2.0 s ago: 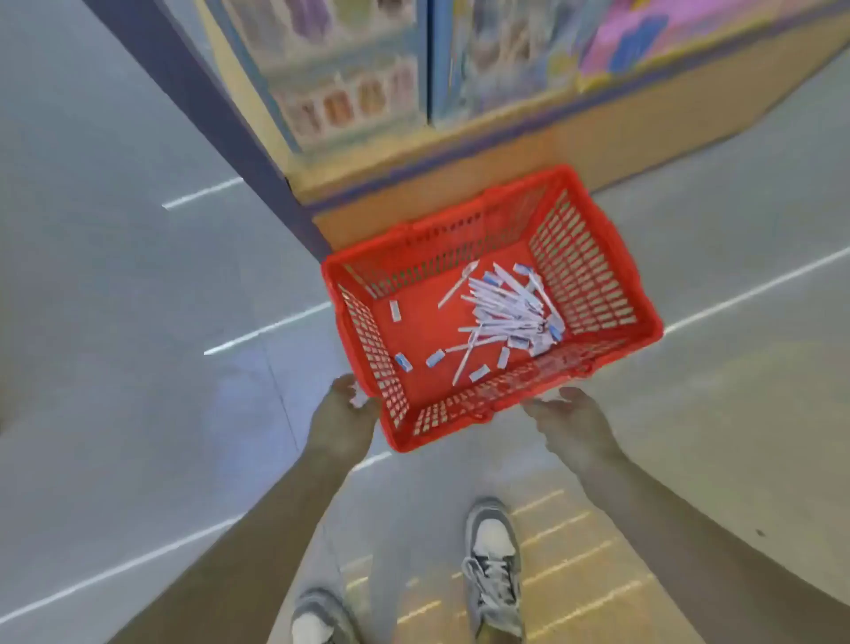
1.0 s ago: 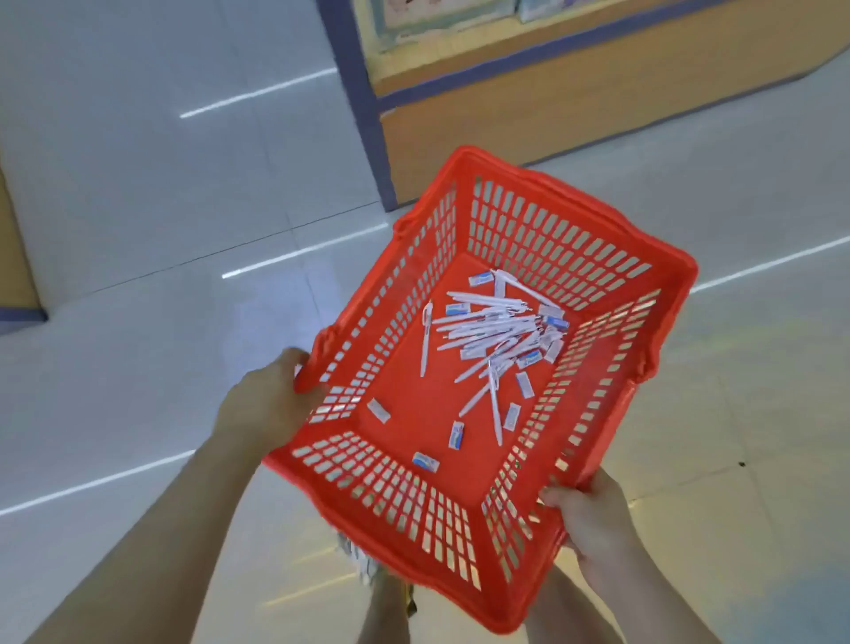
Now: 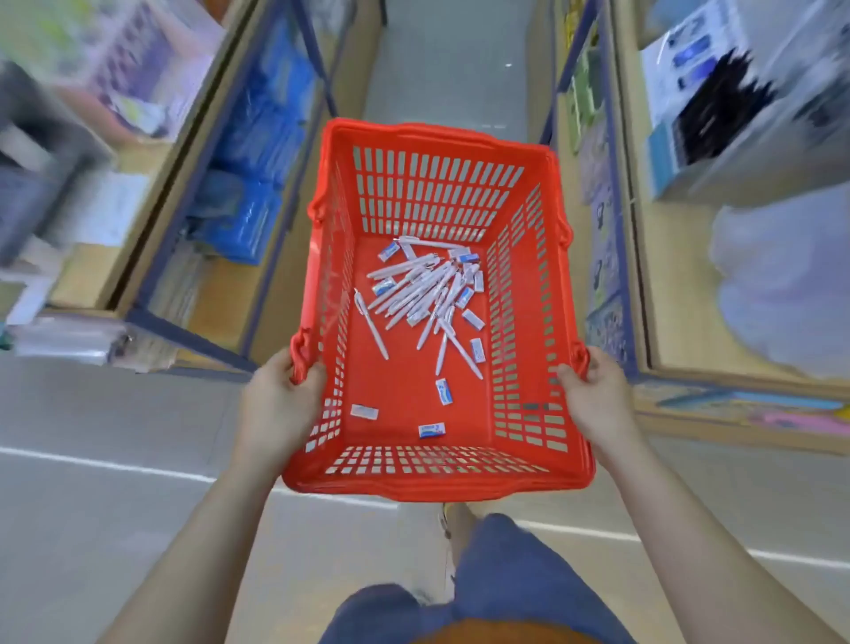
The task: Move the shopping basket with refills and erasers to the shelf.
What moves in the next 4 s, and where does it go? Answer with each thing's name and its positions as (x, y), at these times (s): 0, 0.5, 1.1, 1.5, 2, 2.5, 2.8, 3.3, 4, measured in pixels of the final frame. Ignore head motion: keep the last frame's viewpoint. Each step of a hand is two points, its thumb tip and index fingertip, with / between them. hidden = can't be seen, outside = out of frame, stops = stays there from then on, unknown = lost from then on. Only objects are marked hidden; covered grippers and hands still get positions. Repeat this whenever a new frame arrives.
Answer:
red shopping basket: (436, 316) (433, 85) outside outside outside outside outside outside outside
left hand: (318, 358)/(318, 369) (314, 56)/(312, 99) outside outside outside outside outside outside outside
right hand: (555, 367)/(551, 354) (537, 57)/(527, 99) outside outside outside outside outside outside outside

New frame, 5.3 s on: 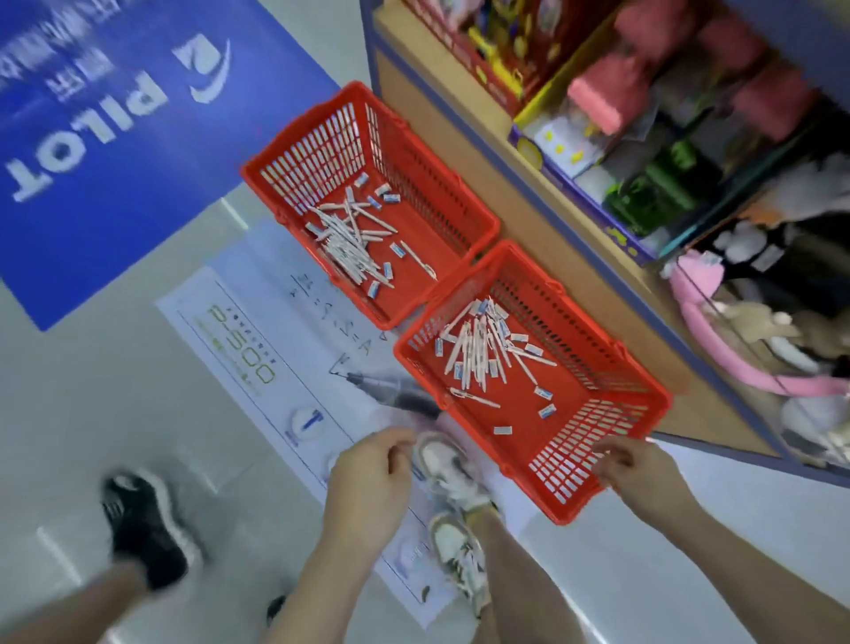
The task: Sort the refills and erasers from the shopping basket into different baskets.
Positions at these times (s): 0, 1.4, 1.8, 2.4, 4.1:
bunch of white pen refills: hidden (357, 232) (364, 210) (485, 288) hidden
bunch of white pen refills: hidden (366, 256) (375, 221) (535, 329) hidden
left hand: (392, 448)/(419, 439) (346, 235)/(357, 231) (352, 208)/(353, 206) (489, 303)/(495, 304) (364, 230)/(372, 223)
right hand: (600, 471)/(589, 458) (366, 267)/(372, 256) (376, 231)/(380, 234) (526, 321)/(521, 325) (407, 259)/(411, 257)

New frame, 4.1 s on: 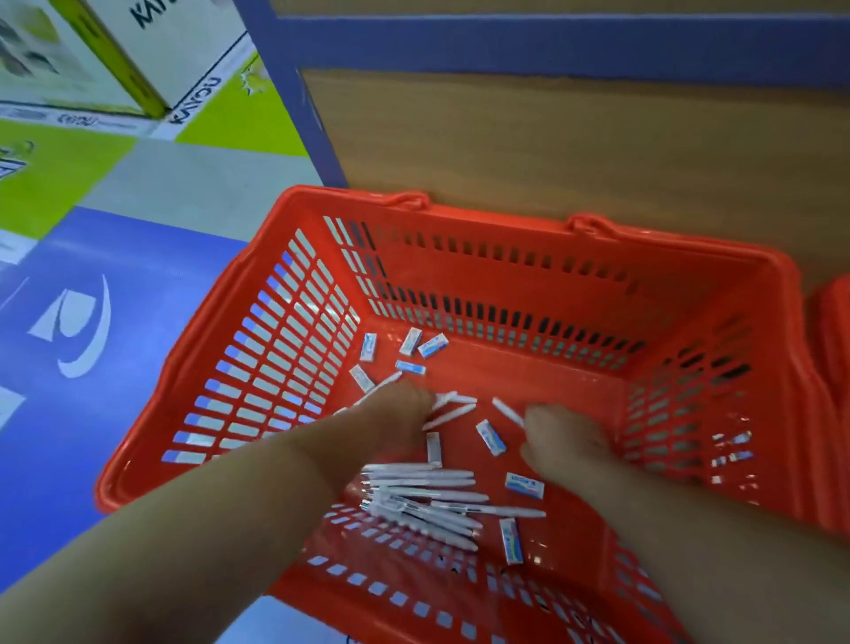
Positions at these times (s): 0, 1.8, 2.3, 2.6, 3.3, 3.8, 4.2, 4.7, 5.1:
few white pen refills: (428, 404) outside hidden hidden hidden hidden hidden hidden hidden
white pen refill: (513, 414) outside outside hidden hidden hidden hidden hidden hidden
bunch of white pen refills: hidden hidden hidden hidden (399, 468) (398, 386) (507, 384) outside outside
bunch of white pen refills: hidden hidden hidden hidden (450, 480) (454, 474) (760, 367) outside outside
left hand: (421, 425)/(425, 403) outside (415, 447)/(436, 457) (374, 460)/(381, 458) (396, 480)/(403, 455) (399, 398)/(382, 402) (574, 343)/(526, 386) outside outside
right hand: (533, 433)/(530, 423) outside (616, 432)/(588, 425) (484, 487)/(464, 473) (458, 498)/(471, 506) (466, 499)/(480, 496) (715, 410)/(664, 374) outside outside

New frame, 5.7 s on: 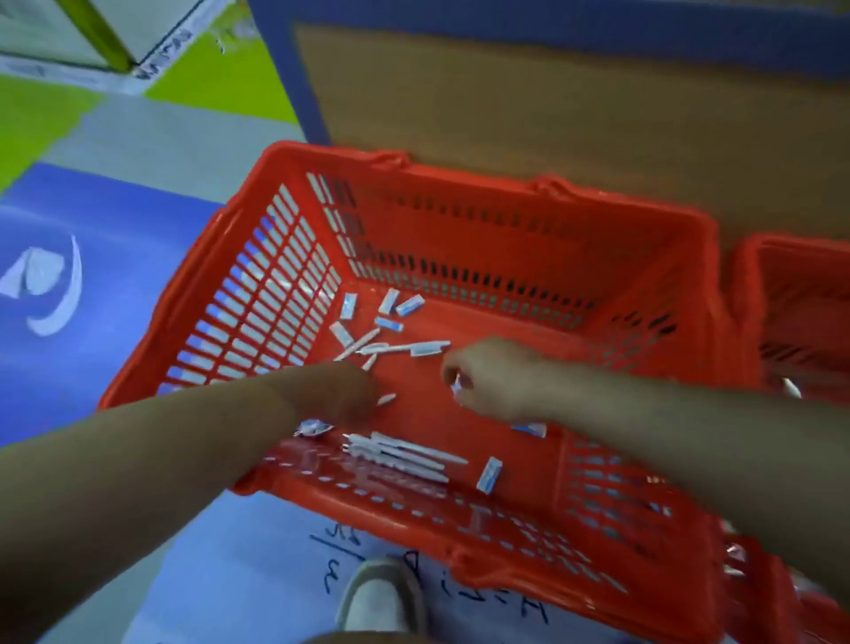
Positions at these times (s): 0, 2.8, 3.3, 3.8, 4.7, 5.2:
handful of white pen refills: (369, 402) outside hidden hidden hidden hidden
pair of white pen refills: hidden hidden (352, 364) (366, 351) (361, 357) (344, 240)
pair of white pen refills: hidden hidden (403, 431) (403, 431) (412, 416) (579, 427)
left hand: (356, 425)/(341, 417) outside unknown
right hand: (455, 385)/(445, 374) outside unknown

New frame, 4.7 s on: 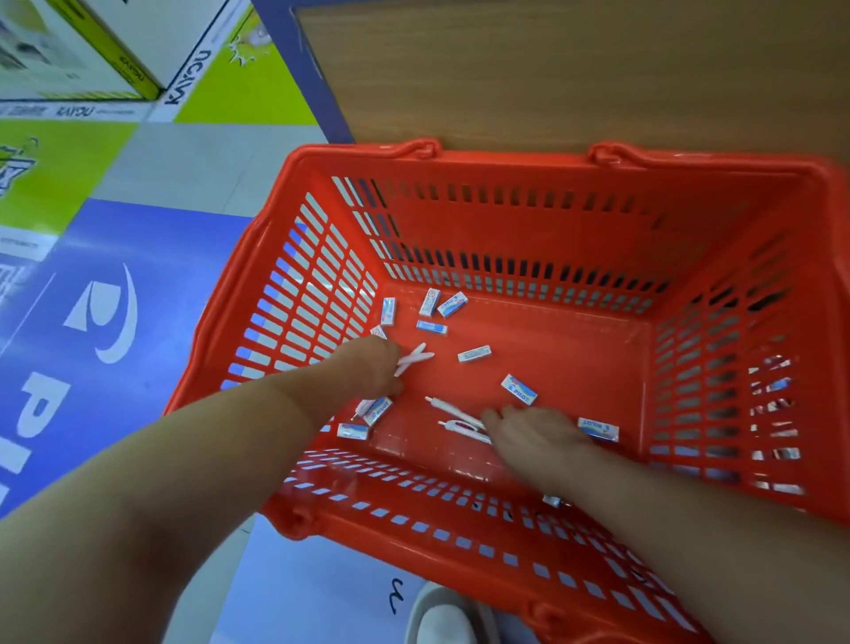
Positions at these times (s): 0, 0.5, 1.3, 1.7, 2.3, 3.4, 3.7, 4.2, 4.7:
pair of white pen refills: (405, 363) (376, 244) outside hidden hidden hidden hidden hidden hidden
pair of white pen refills: (465, 422) (661, 431) outside hidden hidden hidden hidden hidden hidden
handful of blue-white erasers: hidden hidden hidden hidden hidden hidden hidden (776, 408) (755, 389)
left hand: (401, 377)/(388, 364) (396, 261)/(384, 275) outside outside outside outside outside (828, 461)/(793, 428) (766, 392)/(751, 375)

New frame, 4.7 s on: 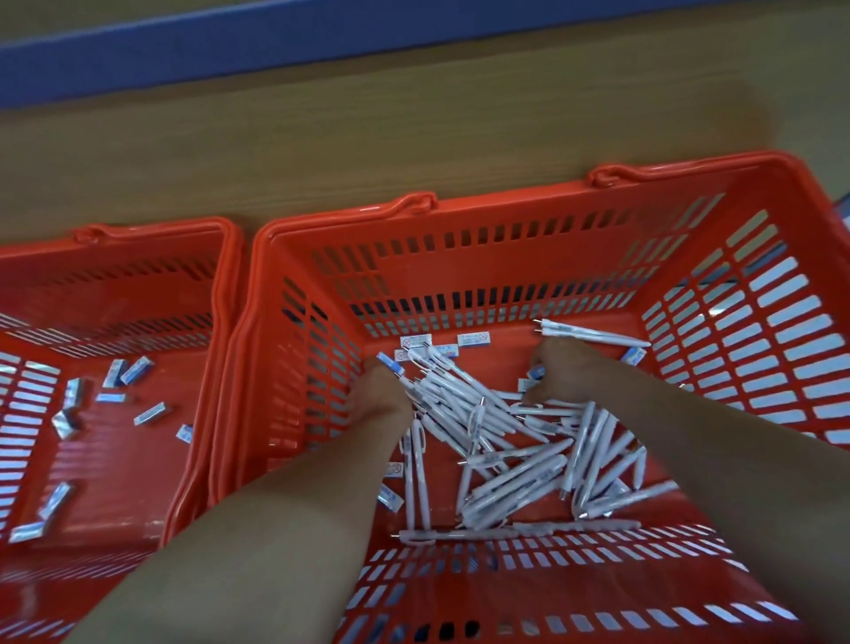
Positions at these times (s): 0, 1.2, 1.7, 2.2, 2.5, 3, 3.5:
handful of blue-white erasers: (534, 377) (85, 413) hidden hidden hidden hidden hidden
handful of blue-white erasers: (379, 378) (76, 407) hidden hidden hidden hidden hidden
few blue-white erasers: hidden hidden hidden hidden (476, 361) (476, 357) (498, 355)
left hand: (380, 380)/(380, 367) (49, 416)/(93, 399) unknown
right hand: (519, 398)/(536, 373) (74, 397)/(47, 364) (370, 322)/(345, 312) (447, 374)/(429, 355) (467, 384)/(447, 356) (458, 382)/(462, 365) (495, 360)/(492, 340)

